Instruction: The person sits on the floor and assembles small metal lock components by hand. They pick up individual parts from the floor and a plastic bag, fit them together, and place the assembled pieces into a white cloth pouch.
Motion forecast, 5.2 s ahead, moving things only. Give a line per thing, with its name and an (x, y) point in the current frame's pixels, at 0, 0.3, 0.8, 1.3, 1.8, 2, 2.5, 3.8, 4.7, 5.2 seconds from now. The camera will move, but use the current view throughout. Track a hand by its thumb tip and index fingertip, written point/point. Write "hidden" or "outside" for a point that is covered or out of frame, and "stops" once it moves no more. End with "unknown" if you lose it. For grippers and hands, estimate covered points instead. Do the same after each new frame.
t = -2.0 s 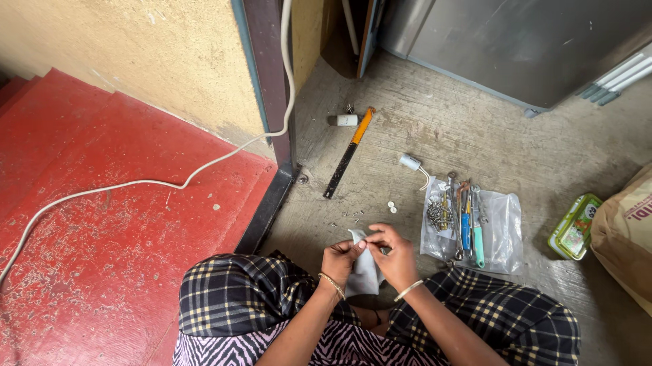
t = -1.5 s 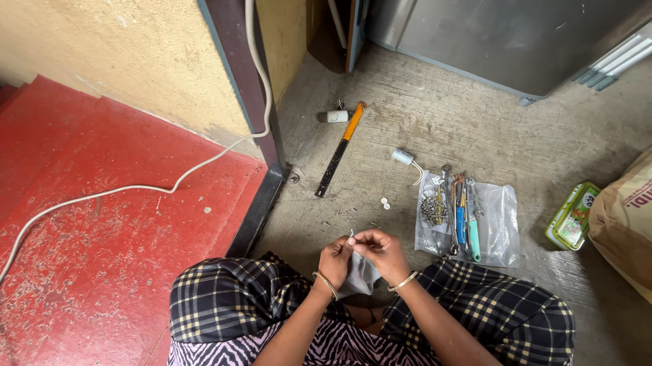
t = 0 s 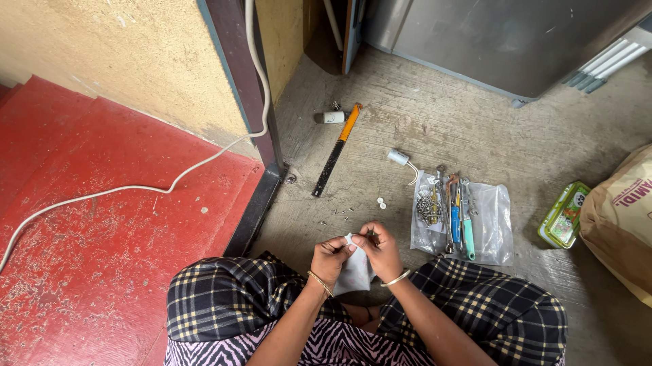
left hand: (355, 246)/(357, 244) (353, 244)/(353, 243) (352, 244)/(354, 239) (355, 245)/(356, 245) (340, 240)/(344, 241) (338, 235)/(342, 244) (356, 243)/(350, 254) (348, 239)/(350, 247) (342, 237)/(350, 243) (349, 240)/(354, 235)
right hand: (354, 238)/(361, 236) (354, 241)/(356, 240) (354, 239)/(358, 238) (357, 233)/(357, 236) (346, 248)/(347, 242) (343, 251)/(347, 241) (396, 221)/(398, 219) (351, 242)/(354, 235) (349, 240)/(355, 242) (353, 235)/(354, 233)

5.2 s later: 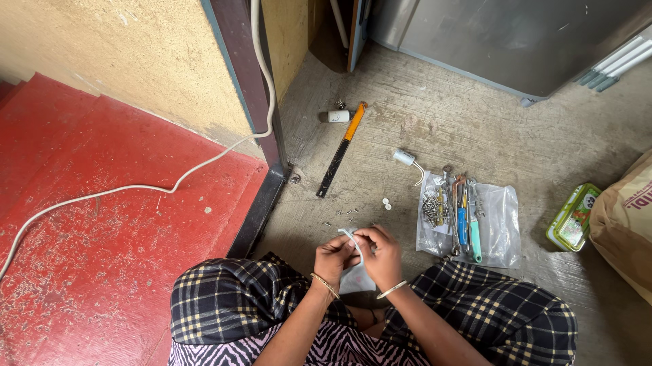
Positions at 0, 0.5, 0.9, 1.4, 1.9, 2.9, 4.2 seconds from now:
left hand: (352, 242)/(358, 237) (357, 244)/(355, 243) (353, 238)/(352, 245) (349, 237)/(348, 248) (360, 242)/(366, 253) (377, 267)/(373, 266) (362, 249)/(362, 248)
right hand: (356, 237)/(358, 235) (364, 240)/(369, 241) (357, 248)/(358, 241) (353, 249)/(354, 242) (361, 242)/(364, 244) (402, 218)/(401, 212) (366, 244)/(367, 237)

